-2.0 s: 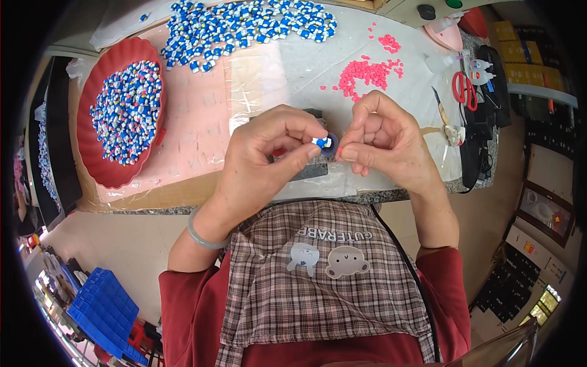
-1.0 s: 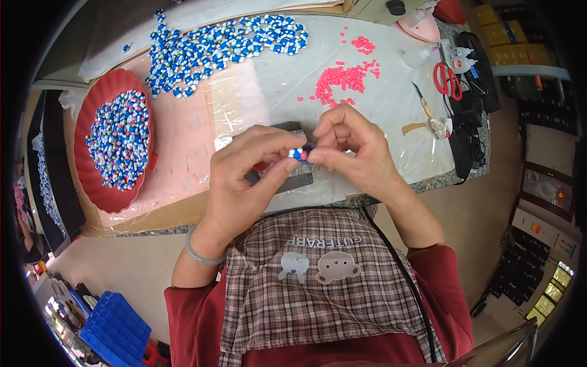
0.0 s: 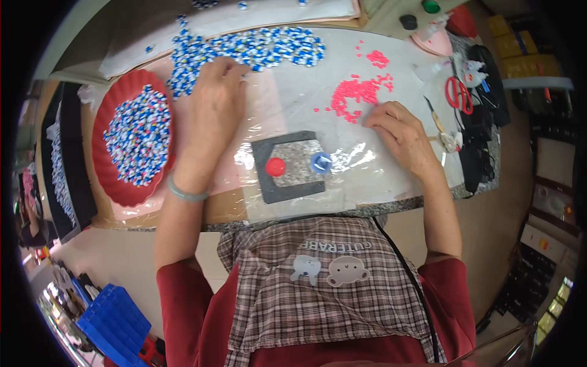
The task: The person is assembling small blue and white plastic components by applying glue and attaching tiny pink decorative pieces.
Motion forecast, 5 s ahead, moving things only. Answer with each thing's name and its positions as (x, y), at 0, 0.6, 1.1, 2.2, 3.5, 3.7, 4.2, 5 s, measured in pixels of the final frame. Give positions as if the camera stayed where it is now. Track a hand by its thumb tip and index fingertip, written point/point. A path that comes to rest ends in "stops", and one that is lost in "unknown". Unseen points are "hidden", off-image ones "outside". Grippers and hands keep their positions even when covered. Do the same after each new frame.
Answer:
blue and white plastic component: hidden (245, 81) (245, 81) (246, 90) (313, 156) (316, 160) (318, 164) hidden
tiny pink decorative piece: hidden hidden hidden (337, 166) (326, 161) (324, 161) hidden hidden
left hand: (240, 84)/(245, 70) (232, 77)/(244, 66) (243, 82)/(250, 75) (248, 95)/(255, 76) (311, 163)/(316, 147) (312, 165)/(318, 153) (315, 165)/(322, 157) (142, 123)/(140, 108)
right hand: (379, 123)/(377, 118) (374, 125)/(376, 122) (371, 138)/(374, 135) (340, 166)/(344, 147) (328, 163)/(335, 135) (327, 165)/(332, 138) (326, 166)/(332, 139) (373, 117)/(369, 107)

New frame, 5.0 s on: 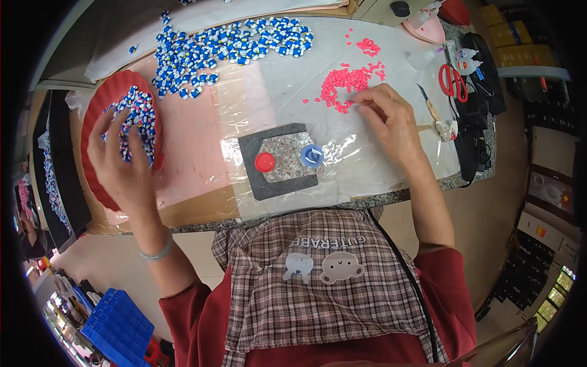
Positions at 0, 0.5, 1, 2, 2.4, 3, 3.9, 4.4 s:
blue and white plastic component: hidden hidden hidden (272, 110) (275, 117) (278, 129) (314, 151) (317, 153)
tiny pink decorative piece: hidden hidden (354, 104) (344, 138) (339, 154) (326, 161) (321, 155) hidden
left hand: (127, 126)/(123, 112) (211, 88)/(215, 70) (246, 66)/(247, 59) (267, 116)/(279, 98) (272, 122)/(280, 104) (276, 138)/(281, 118) (305, 157)/(309, 144) (312, 158)/(313, 146)
right hand: (365, 107)/(361, 97) (361, 105)/(360, 99) (369, 107)/(366, 100) (352, 123)/(351, 120) (343, 149)/(347, 135) (330, 157)/(334, 141) (325, 152)/(336, 132) (323, 151)/(330, 134)

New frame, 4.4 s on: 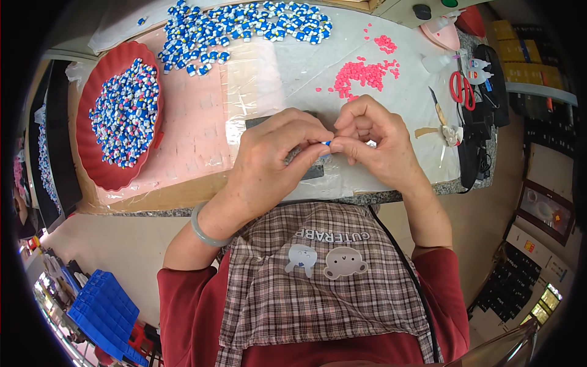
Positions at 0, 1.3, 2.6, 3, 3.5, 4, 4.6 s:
blue and white plastic component: hidden hidden (242, 79) (241, 77) (265, 88) (263, 92) (276, 104)
left hand: (320, 149)/(323, 136) (218, 78)/(224, 61) (239, 86)/(247, 74) (237, 86)/(246, 69) (259, 92)/(271, 78) (258, 97)/(270, 83) (274, 109)/(285, 99)
right hand: (332, 142)/(341, 125) (339, 102)/(335, 90) (375, 112)/(375, 106) (377, 112)/(378, 110) (376, 114)/(370, 109) (373, 113)/(375, 111) (358, 133)/(366, 124)

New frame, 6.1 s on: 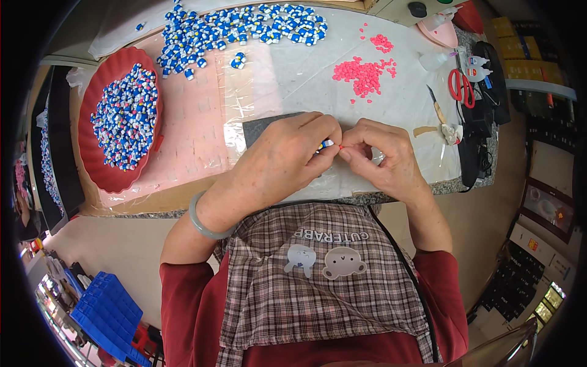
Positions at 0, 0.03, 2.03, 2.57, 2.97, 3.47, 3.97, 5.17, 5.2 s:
tiny pink decorative piece: (341, 148) (342, 149) (348, 147) (336, 150) (330, 147) (332, 145) (334, 143) (317, 139) (314, 139)
left hand: (331, 147)/(331, 142) (331, 146)/(332, 141) (312, 145)/(322, 134) (315, 148)/(324, 135) (317, 149)/(324, 134) (318, 149)/(328, 136) (323, 147)/(337, 131) (303, 135)/(317, 126) (302, 135)/(316, 126)
right hand: (347, 152)/(350, 146) (348, 152)/(350, 147) (348, 152)/(352, 146) (338, 158)/(342, 153) (333, 154)/(338, 153) (333, 150)/(350, 151) (354, 148)/(367, 152) (449, 128)/(457, 138) (448, 128)/(456, 138)

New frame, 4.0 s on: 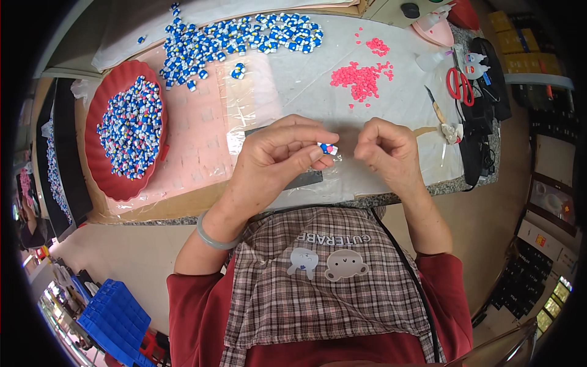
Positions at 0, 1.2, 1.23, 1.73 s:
blue and white plastic component: (327, 149) (315, 147) stops
tiny pink decorative piece: (328, 149) (311, 146) stops
left hand: (318, 153)/(331, 137) (298, 143)/(311, 133) stops
right hand: (350, 152)/(363, 155) (446, 126)/(455, 135) (446, 126)/(455, 135) (450, 129)/(453, 126)

